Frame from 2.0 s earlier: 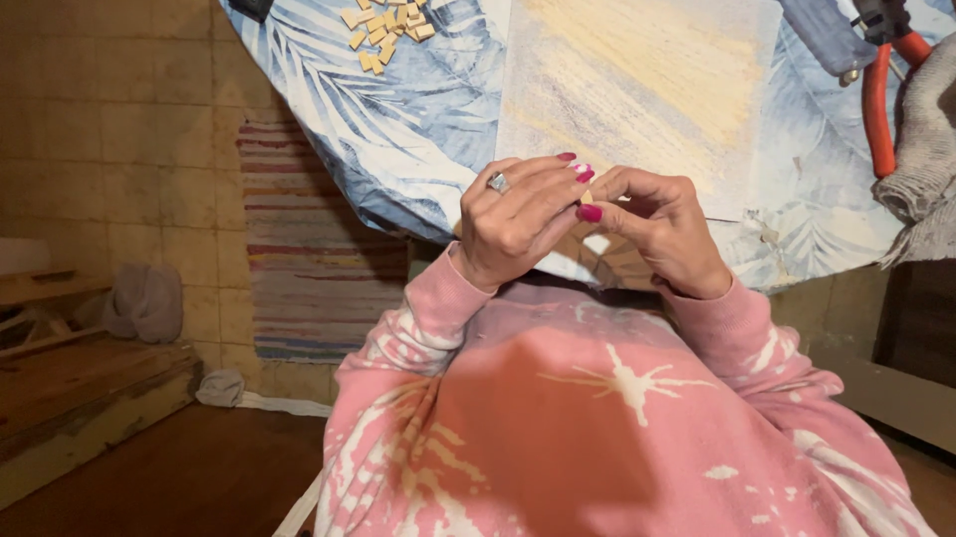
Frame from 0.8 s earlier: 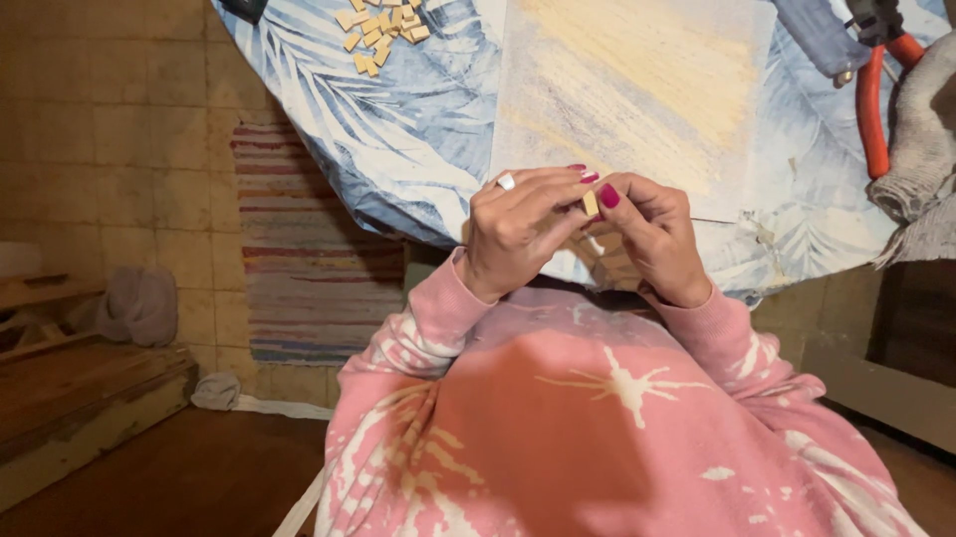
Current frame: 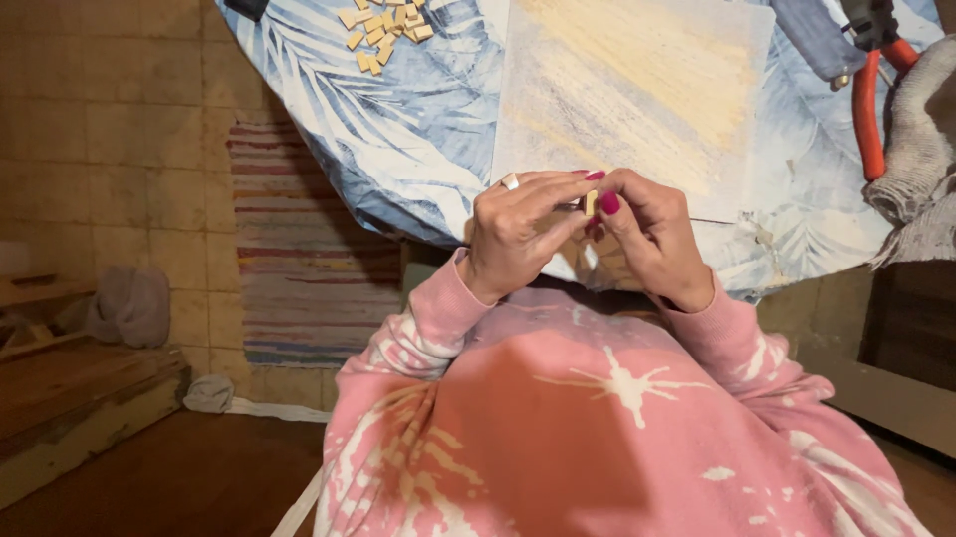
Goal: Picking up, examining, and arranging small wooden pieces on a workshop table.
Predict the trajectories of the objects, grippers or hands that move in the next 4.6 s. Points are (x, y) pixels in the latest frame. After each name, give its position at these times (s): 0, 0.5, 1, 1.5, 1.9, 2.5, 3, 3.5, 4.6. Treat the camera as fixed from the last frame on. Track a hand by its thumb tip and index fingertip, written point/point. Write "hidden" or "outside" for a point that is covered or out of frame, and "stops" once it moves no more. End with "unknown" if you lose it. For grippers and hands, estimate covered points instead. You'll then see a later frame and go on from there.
small rectangular wooden tile: (590, 201) hidden hidden hidden hidden hidden hidden hidden (634, 207)
left hand: (586, 213)/(591, 181) (598, 264)/(592, 200) (575, 238)/(592, 192) (575, 236)/(592, 190) (577, 232)/(592, 194) (574, 230)/(589, 193) (574, 228)/(589, 190) (576, 271)/(595, 180) (609, 246)/(627, 195)
right hand: (604, 199)/(589, 205) (621, 185)/(629, 177) (639, 190)/(637, 185) (646, 200)/(642, 187) (551, 144)/(557, 139) (533, 133)/(543, 126) (530, 133)/(545, 125) (663, 191)/(662, 188) (648, 179)/(649, 196)

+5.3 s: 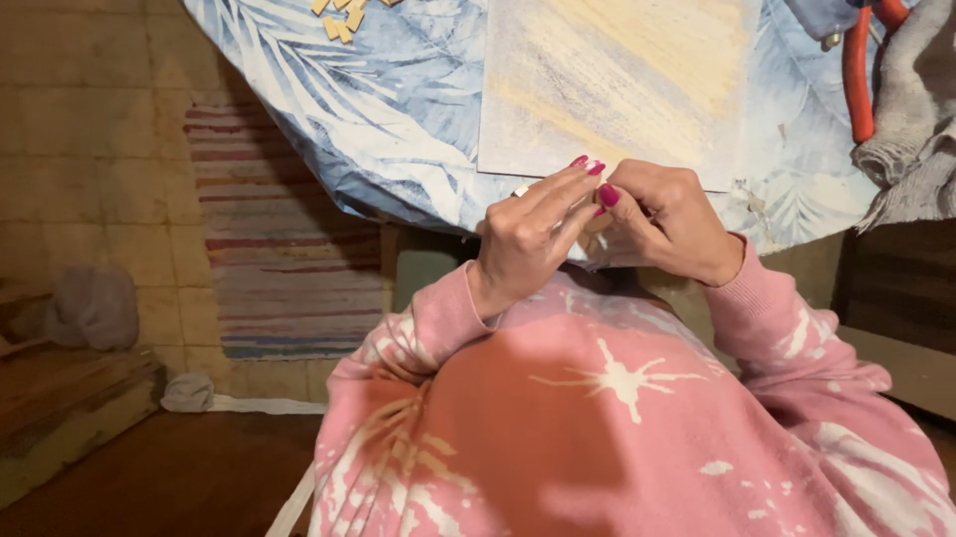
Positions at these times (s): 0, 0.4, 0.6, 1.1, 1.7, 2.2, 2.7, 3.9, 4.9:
small rectangular wooden tile: (599, 197) (599, 201) (599, 202) (616, 161) hidden hidden hidden (612, 180) hidden
left hand: (587, 200)/(590, 173) (585, 204)/(586, 178) (588, 208)/(585, 180) (593, 229)/(581, 173) (598, 271)/(584, 176) (596, 276)/(579, 180) (605, 248)/(585, 160) (597, 195)/(603, 160) (590, 273)/(592, 186)
right hand: (605, 193)/(608, 199) (605, 189)/(607, 193) (603, 191)/(608, 204) (625, 175)/(627, 182) (532, 121)/(542, 109) (540, 130)/(547, 117) (638, 184)/(637, 180) (632, 169)/(623, 175) (535, 104)/(554, 101)

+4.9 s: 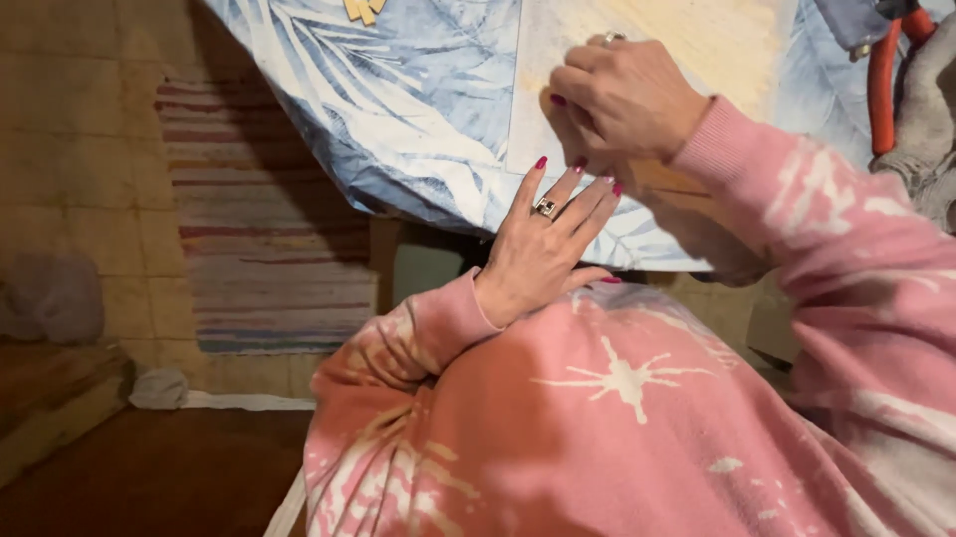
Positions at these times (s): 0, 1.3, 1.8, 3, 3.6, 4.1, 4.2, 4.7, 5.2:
left hand: (603, 276)/(612, 189) (603, 286)/(618, 188) (617, 233)/(624, 172) (613, 225)/(636, 170) (600, 216)/(607, 182) (599, 242)/(596, 192) (601, 256)/(599, 193) (600, 262)/(596, 184) (598, 277)/(595, 186)
right hand: (559, 103)/(578, 101) (556, 109)/(569, 103) (651, 187)/(652, 198) (648, 187)/(646, 191) (641, 185)/(633, 202) (616, 163)/(619, 156) (590, 143)/(595, 128) (632, 174)/(630, 161) (610, 148)/(614, 141)

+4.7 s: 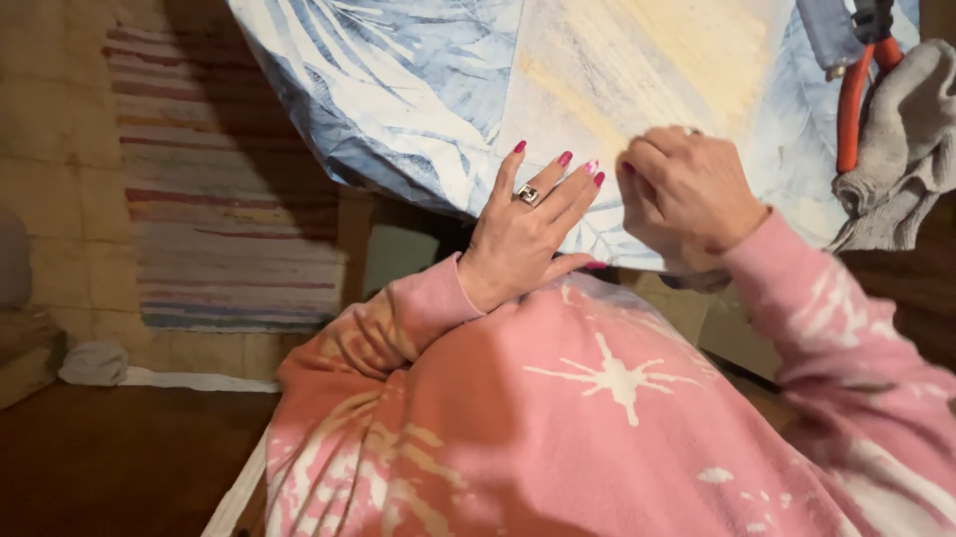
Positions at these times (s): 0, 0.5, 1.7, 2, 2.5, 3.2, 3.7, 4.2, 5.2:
small rectangular wooden tile: hidden hidden hidden (618, 177) (611, 182) (607, 182) (595, 185) (590, 190) (600, 202)
left hand: (589, 260)/(593, 182) (587, 275)/(591, 183) (581, 277)/(587, 181) (600, 220)/(610, 151) (598, 205)/(618, 157) (591, 185)/(617, 159) (584, 213)/(599, 154) (582, 212)/(594, 160) (590, 226)/(599, 178)
right hand: (627, 174)/(626, 162) (608, 147)/(612, 140) (638, 175)/(641, 171) (630, 177)/(625, 194) (622, 178)/(609, 182) (620, 188)/(596, 195) (637, 225)/(596, 186) (614, 199)/(591, 189) (611, 203)/(597, 211)

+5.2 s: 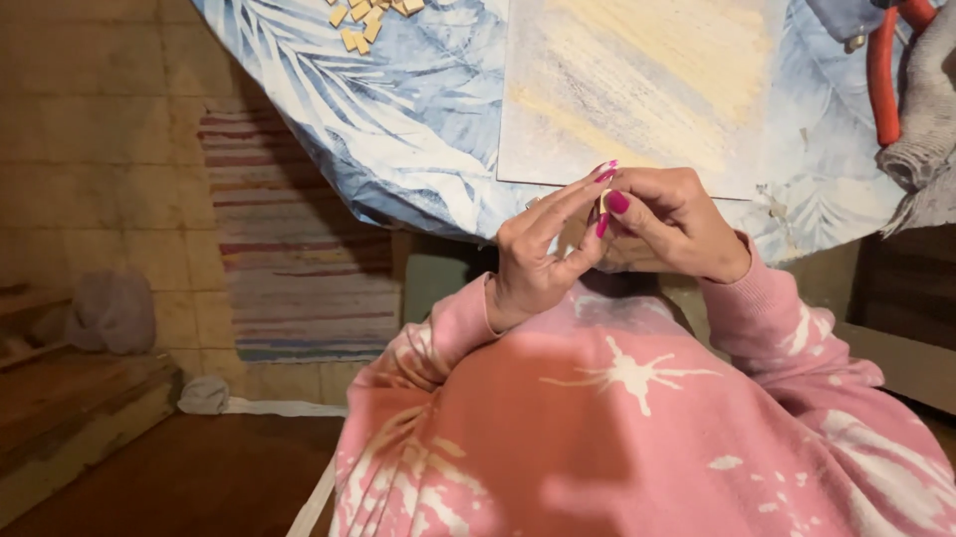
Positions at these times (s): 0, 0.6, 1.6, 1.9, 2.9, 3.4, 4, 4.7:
small rectangular wooden tile: (605, 200) hidden (590, 187) (582, 184) (579, 175) (577, 171) hidden hidden
left hand: (597, 224)/(597, 178) (598, 259)/(591, 179) (575, 218)/(591, 158) (567, 214)/(582, 158) (556, 192)/(567, 130) outside outside outside
right hand: (617, 200)/(607, 210) (622, 149)/(617, 134) (598, 181)/(577, 175) (600, 191)/(586, 187) (584, 190)/(579, 197) (576, 182)/(571, 174) (623, 160)/(613, 169) outside

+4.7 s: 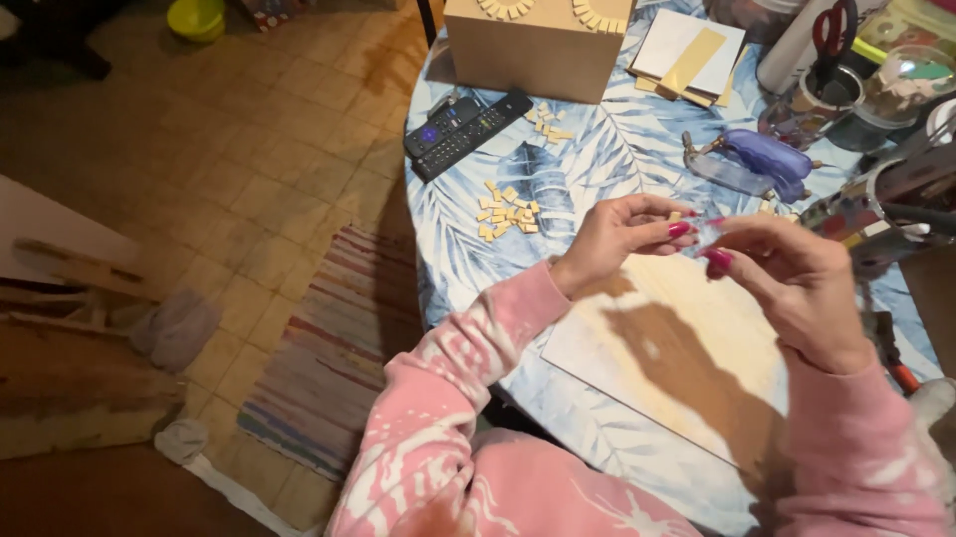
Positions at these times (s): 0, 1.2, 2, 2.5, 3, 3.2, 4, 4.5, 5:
small rectangular wooden tile: (675, 216) (644, 264) (656, 252) (665, 247) (657, 256) (646, 260) hidden hidden (606, 185)
left hand: (669, 225)/(687, 213) (620, 243)/(654, 266) (621, 242)/(662, 258) (626, 242)/(662, 249) (619, 248)/(662, 254) (609, 259)/(648, 255) (566, 351)/(596, 340) (543, 313)/(563, 298) (600, 301)/(621, 311)
right hand: (721, 264)/(721, 231) (693, 260)/(694, 246) (669, 280)/(673, 249) (676, 278)/(678, 250) (662, 280)/(669, 254) (658, 274)/(659, 253) (592, 218)/(582, 202) (571, 237)/(564, 220) (627, 315)/(635, 291)

